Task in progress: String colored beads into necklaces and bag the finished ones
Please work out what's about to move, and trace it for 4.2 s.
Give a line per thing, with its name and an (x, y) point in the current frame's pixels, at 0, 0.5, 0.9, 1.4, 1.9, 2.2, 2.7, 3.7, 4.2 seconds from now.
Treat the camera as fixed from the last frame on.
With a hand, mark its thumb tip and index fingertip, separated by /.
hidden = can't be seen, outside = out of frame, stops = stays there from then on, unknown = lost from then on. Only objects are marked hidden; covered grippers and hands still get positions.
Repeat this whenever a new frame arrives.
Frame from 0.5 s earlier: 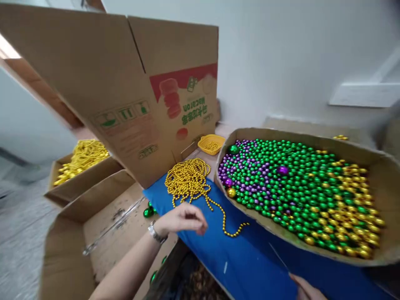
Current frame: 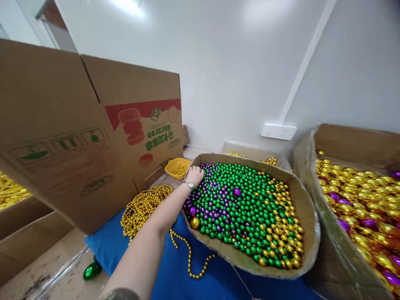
long threading needle: hidden (242, 267) (243, 273) (241, 273) (252, 280) (251, 282) (249, 287) (252, 293) (253, 298)
large green oval bead: (206, 193) (218, 220) (223, 233) (221, 235) (218, 249) (217, 250) (232, 262) (235, 267) (241, 271)
left hand: (203, 175)/(206, 172) (214, 216)/(214, 214) (221, 230)/(220, 224) (227, 246)/(221, 221) (221, 267)/(224, 237) (220, 267)/(226, 238) (238, 280)/(235, 246) (246, 288)/(237, 250) (251, 292)/(244, 252)

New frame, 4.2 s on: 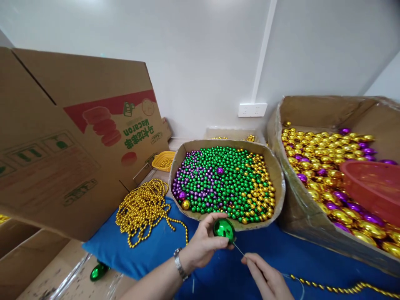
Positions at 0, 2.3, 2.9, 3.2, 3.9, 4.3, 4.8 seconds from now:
long threading needle: (238, 248) (242, 224) (240, 247) (241, 245) (241, 242) (252, 237) (246, 235)
large green oval bead: (224, 231) (254, 241) (243, 253) (235, 265) (245, 270) (251, 268) (249, 263)
small gold bead: hidden (232, 206) (232, 235) hidden hidden hidden hidden
left hand: (231, 242)/(226, 217) (230, 206)/(231, 203) (233, 234)/(232, 230) (225, 236)/(227, 239) (192, 201)/(190, 201) (191, 205)/(192, 203) (188, 192)/(189, 190)
right hand: (249, 262)/(240, 254) (271, 271)/(261, 257) (258, 275)/(250, 263) (258, 275)/(250, 259) (248, 258)/(242, 256) (256, 251)/(248, 253) (254, 252)/(246, 251)

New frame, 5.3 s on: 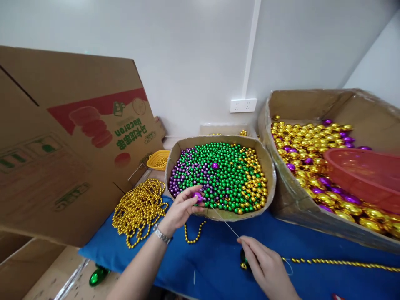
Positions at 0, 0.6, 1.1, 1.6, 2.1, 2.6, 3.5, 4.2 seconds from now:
long threading needle: (231, 228) (226, 224) (229, 230) (232, 234) (238, 217) (246, 218) (235, 218) (224, 220)
large green oval bead: (244, 258) (244, 257) (243, 258) (244, 258) (252, 258) (256, 260) (254, 261) (251, 260)
large purple oval bead: (198, 197) (206, 205) (213, 214) (219, 219) (250, 232) (259, 233) (248, 233) (242, 237)
large gold oval bead: (184, 201) (184, 201) (184, 201) (184, 201) (184, 201) (184, 201) hidden (211, 208)
small gold bead: (243, 266) (243, 266) (242, 267) (243, 267) (247, 267) (255, 274) (256, 279) (252, 277)
small green bead: hidden hidden hidden hidden hidden (234, 199) (238, 222) (231, 226)
left hand: (198, 196)/(201, 186) (211, 210)/(208, 198) (220, 220)/(215, 207) (228, 229)/(220, 213) (230, 192)/(237, 200) (236, 199)/(238, 198) (197, 200)/(196, 193) (216, 213)/(217, 202)
right hand: (246, 245)/(237, 240) (247, 247)/(239, 240) (246, 246)/(237, 242) (248, 248)/(238, 242) (261, 248)/(253, 243) (269, 251)/(260, 245) (260, 250)/(251, 243) (255, 252)/(245, 245)

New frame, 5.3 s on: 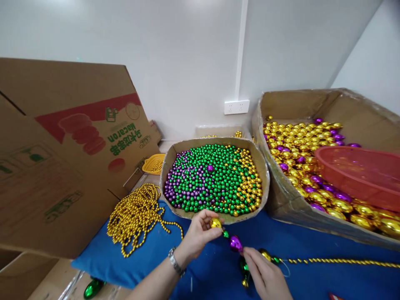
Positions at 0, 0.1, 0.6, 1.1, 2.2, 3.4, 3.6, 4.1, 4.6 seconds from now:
long threading needle: (229, 237) (229, 237) (229, 233) (228, 230) (211, 216) (212, 246) (213, 249) (204, 238) (205, 238)
large purple oval bead: (236, 243) (236, 245) (240, 247) (240, 245) (236, 242) (226, 259) (226, 260) (221, 258) (226, 249)
large gold oval bead: (216, 224) (216, 224) (225, 229) (223, 225) (217, 223) (208, 241) (209, 245) (213, 251) hidden
small gold bead: (245, 283) (245, 283) (233, 266) (235, 261) (234, 260) hidden hidden hidden hidden
small green bead: (226, 234) (226, 235) (234, 238) (232, 235) (227, 232) (217, 251) (217, 253) hidden hidden
small purple bead: hidden hidden hidden hidden (204, 205) (203, 232) (203, 238) (213, 247) hidden
left hand: (222, 230)/(218, 217) (222, 229)/(218, 216) (206, 208)/(211, 204) (189, 197)/(190, 197) (203, 203)/(205, 201) (202, 228)/(201, 228) (203, 233)/(200, 235) (199, 229)/(198, 230) (198, 224)/(200, 228)
right hand: (246, 257)/(239, 250) (247, 254)/(239, 246) (247, 247)/(240, 235) (249, 248)/(241, 237) (246, 248)/(239, 236) (235, 263)/(226, 246) (234, 265)/(226, 249) (229, 253)/(221, 236) (217, 254)/(211, 255)

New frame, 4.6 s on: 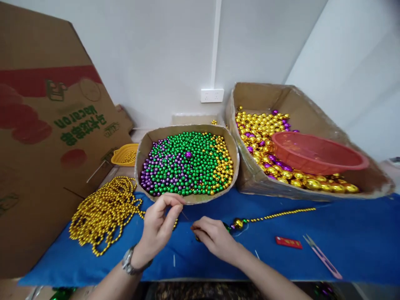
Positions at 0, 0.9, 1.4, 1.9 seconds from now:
long threading needle: (185, 215) (346, 168) (268, 208) (235, 225)
large purple oval bead: (204, 224) (209, 213) (207, 219) (207, 219)
small purple bead: hidden hidden (201, 232) (205, 242)
left hand: (178, 205)/(180, 207) (199, 225)/(212, 219) (195, 236)/(202, 223) (197, 241)/(199, 233)
right hand: (196, 229)/(192, 231) (311, 203)/(306, 194) unknown

